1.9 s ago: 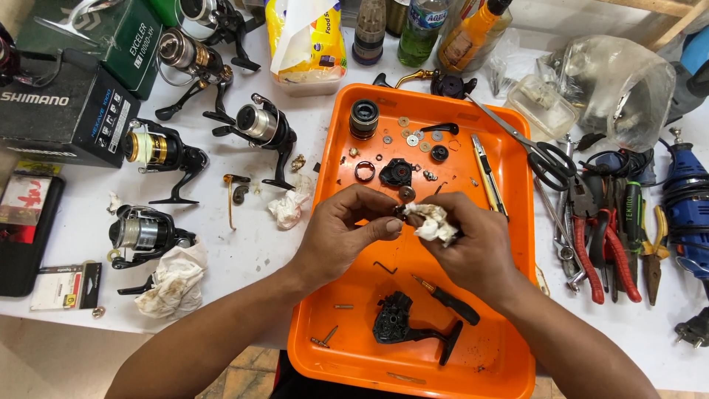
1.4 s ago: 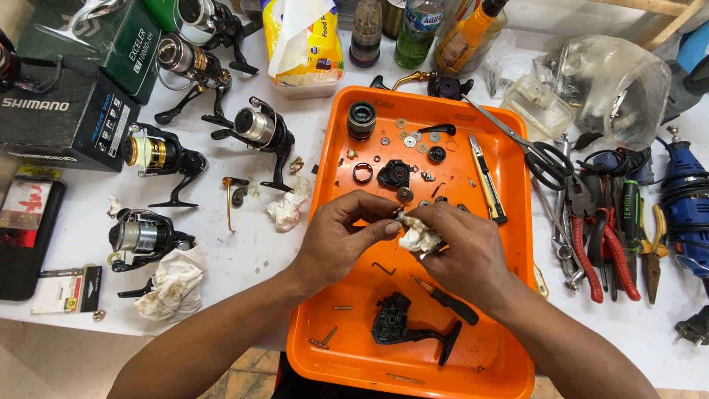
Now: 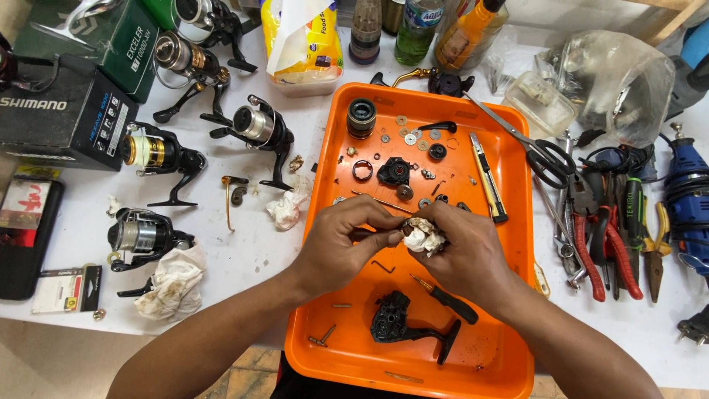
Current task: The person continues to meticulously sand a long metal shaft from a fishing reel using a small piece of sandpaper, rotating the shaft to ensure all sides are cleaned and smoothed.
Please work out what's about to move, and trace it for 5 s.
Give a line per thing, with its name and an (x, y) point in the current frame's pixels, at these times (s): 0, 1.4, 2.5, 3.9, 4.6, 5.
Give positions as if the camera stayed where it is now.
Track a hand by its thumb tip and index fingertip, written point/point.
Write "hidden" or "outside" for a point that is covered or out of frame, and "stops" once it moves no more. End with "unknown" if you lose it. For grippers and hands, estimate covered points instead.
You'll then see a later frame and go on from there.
small black plastic reel part: (388, 232) (390, 229) (398, 216) (406, 234) (403, 234) (402, 227)
crumpled stained white tissue: (422, 236) (425, 234) (456, 207) (452, 210) (430, 229) (449, 216)
left hand: (400, 232)/(400, 223) (399, 229)/(399, 221) (388, 216)/(391, 205) (400, 235)/(403, 227) (402, 234)/(403, 226) (394, 226)/(397, 220)
right hand: (407, 238)/(412, 220) (405, 241)/(414, 222) (433, 196)/(427, 204) (424, 197)/(426, 199) (419, 234)/(413, 212) (428, 212)/(426, 206)

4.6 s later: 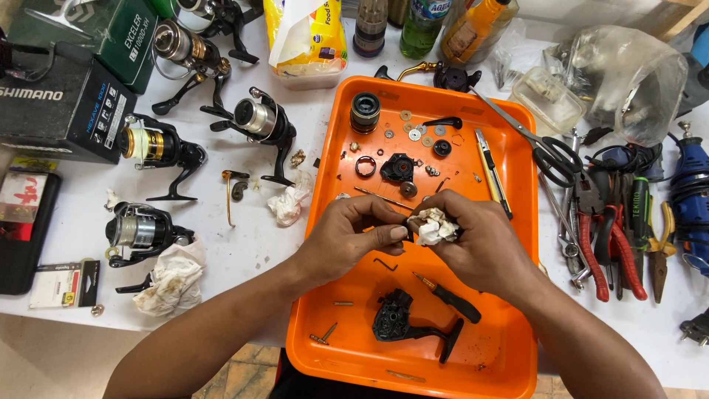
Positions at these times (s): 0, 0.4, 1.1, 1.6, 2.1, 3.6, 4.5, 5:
small black plastic reel part: (405, 231) (404, 223) (401, 234) (402, 230) (391, 215) (394, 232) stops
crumpled stained white tissue: (433, 226) (453, 213) (427, 240) (444, 222) (443, 223) (421, 248) stops
left hand: (404, 230)/(405, 223) (396, 223)/(399, 216) (405, 236)/(408, 223) (401, 236)/(406, 222) (394, 224)/(391, 207) (405, 248)/(407, 212) stops
right hand: (421, 231)/(416, 208) (431, 209)/(429, 203) (433, 231)/(411, 216) (427, 214)/(421, 202) (420, 217)/(423, 204) (427, 234)/(406, 230) (426, 227)/(406, 231) (437, 234)/(406, 233)

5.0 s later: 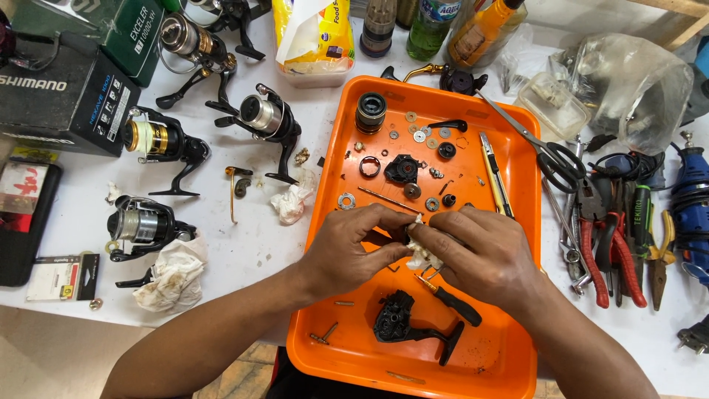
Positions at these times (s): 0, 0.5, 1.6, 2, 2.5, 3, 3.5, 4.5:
crumpled stained white tissue: (422, 250) (432, 248) (432, 252) (429, 252) (482, 219) (448, 249) (438, 259) (440, 259)
right hand: (442, 234)/(411, 232) (433, 228)/(418, 227) (419, 242)/(415, 229) (419, 241)/(410, 230) (471, 210)/(465, 202) (440, 232)/(426, 224) (429, 250)/(419, 235) (441, 242)/(425, 230)

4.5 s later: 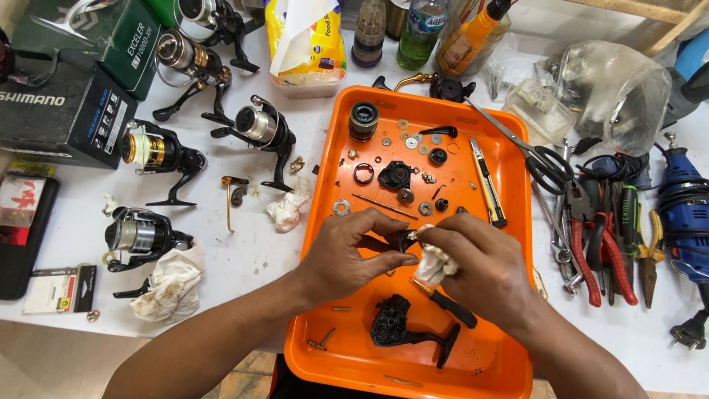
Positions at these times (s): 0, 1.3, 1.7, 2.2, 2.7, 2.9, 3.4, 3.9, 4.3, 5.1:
crumpled stained white tissue: (433, 262) (432, 259) (432, 262) (467, 239) (453, 247) (451, 245) (451, 242) (439, 242) (430, 242) (433, 239)
left hand: (408, 260)/(406, 225) (408, 259)/(408, 229) (409, 260)/(413, 235) (406, 254)/(408, 221) (405, 254)/(412, 223) (401, 244)/(409, 216) (397, 237)/(399, 220) (407, 246)/(407, 232) (406, 242)/(404, 235) (408, 250)/(404, 247)
right hand: (433, 245)/(418, 233) (435, 240)/(419, 236) (431, 241)/(421, 237) (437, 229)/(437, 225) (425, 241)/(421, 238) (423, 243)/(416, 241) (424, 232)/(422, 222) (421, 239)/(416, 225) (418, 244)/(419, 215) (414, 242)/(406, 240)

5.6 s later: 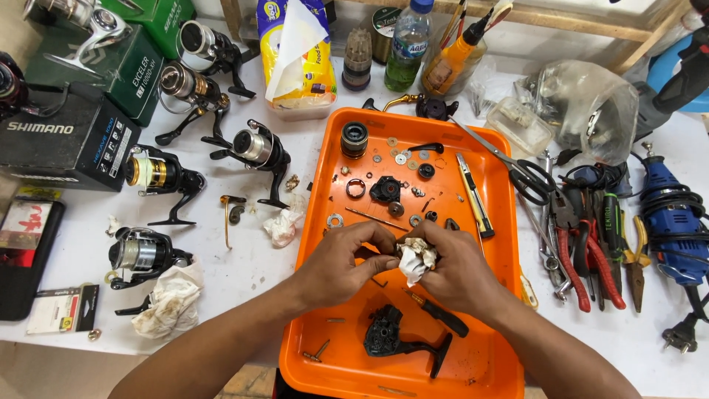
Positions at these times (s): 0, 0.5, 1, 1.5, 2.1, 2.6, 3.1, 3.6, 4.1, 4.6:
small black plastic reel part: (392, 253) (391, 248) (391, 245) (387, 247) (387, 236) (389, 242) (387, 236) (394, 248) stops
crumpled stained white tissue: (414, 258) (432, 245) (428, 250) (453, 229) (427, 243) (417, 268) (450, 238) (436, 244) (431, 246) (438, 230)
left hand: (393, 256)/(392, 253) (392, 251)/(387, 247) (393, 244)/(390, 239) (385, 240)/(387, 237) (388, 239)/(383, 234) (392, 252)/(396, 227) (390, 243)/(393, 209) (394, 261)/(394, 229) (394, 256)/(398, 232) (397, 259)/(402, 233)
right hand: (401, 264)/(404, 243) (411, 243)/(413, 234) (406, 244)/(407, 234) (430, 218)/(436, 213) (408, 241)/(405, 227) (404, 257)/(392, 245) (423, 232)/(420, 221) (410, 244)/(406, 244) (407, 243)/(401, 242) (417, 234)/(416, 228)

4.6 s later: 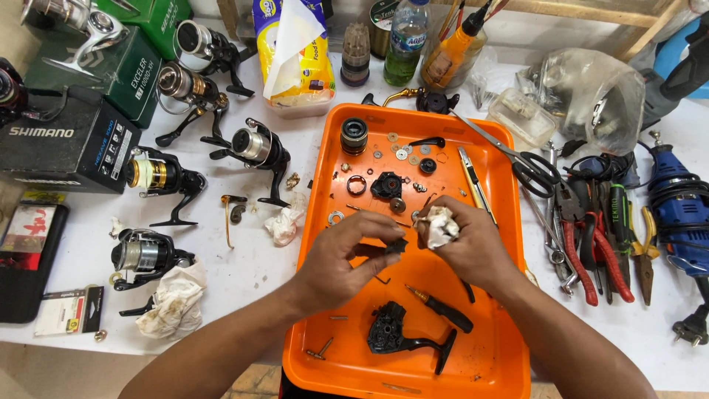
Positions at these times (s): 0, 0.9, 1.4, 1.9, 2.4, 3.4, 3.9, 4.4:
small black plastic reel part: (394, 246) (383, 232) (389, 244) (398, 251) (386, 237) (400, 242) (398, 241) (400, 236)
crumpled stained white tissue: (439, 226) (464, 213) (455, 222) (426, 272) (457, 230) (434, 249) stops
left hand: (396, 257)/(400, 231) (383, 239)/(377, 215) (387, 255)/(391, 229) (395, 258)/(402, 232) (386, 245)/(391, 206) (395, 240)/(397, 240) (393, 244)/(400, 241) (392, 241)/(399, 236)
right hand: (417, 231)/(415, 224) (455, 205)/(431, 220) (429, 227)/(421, 222) (403, 267)/(401, 250) (431, 226)/(426, 215) (409, 250)/(408, 235) (411, 248)/(407, 246) (415, 237)/(410, 243)

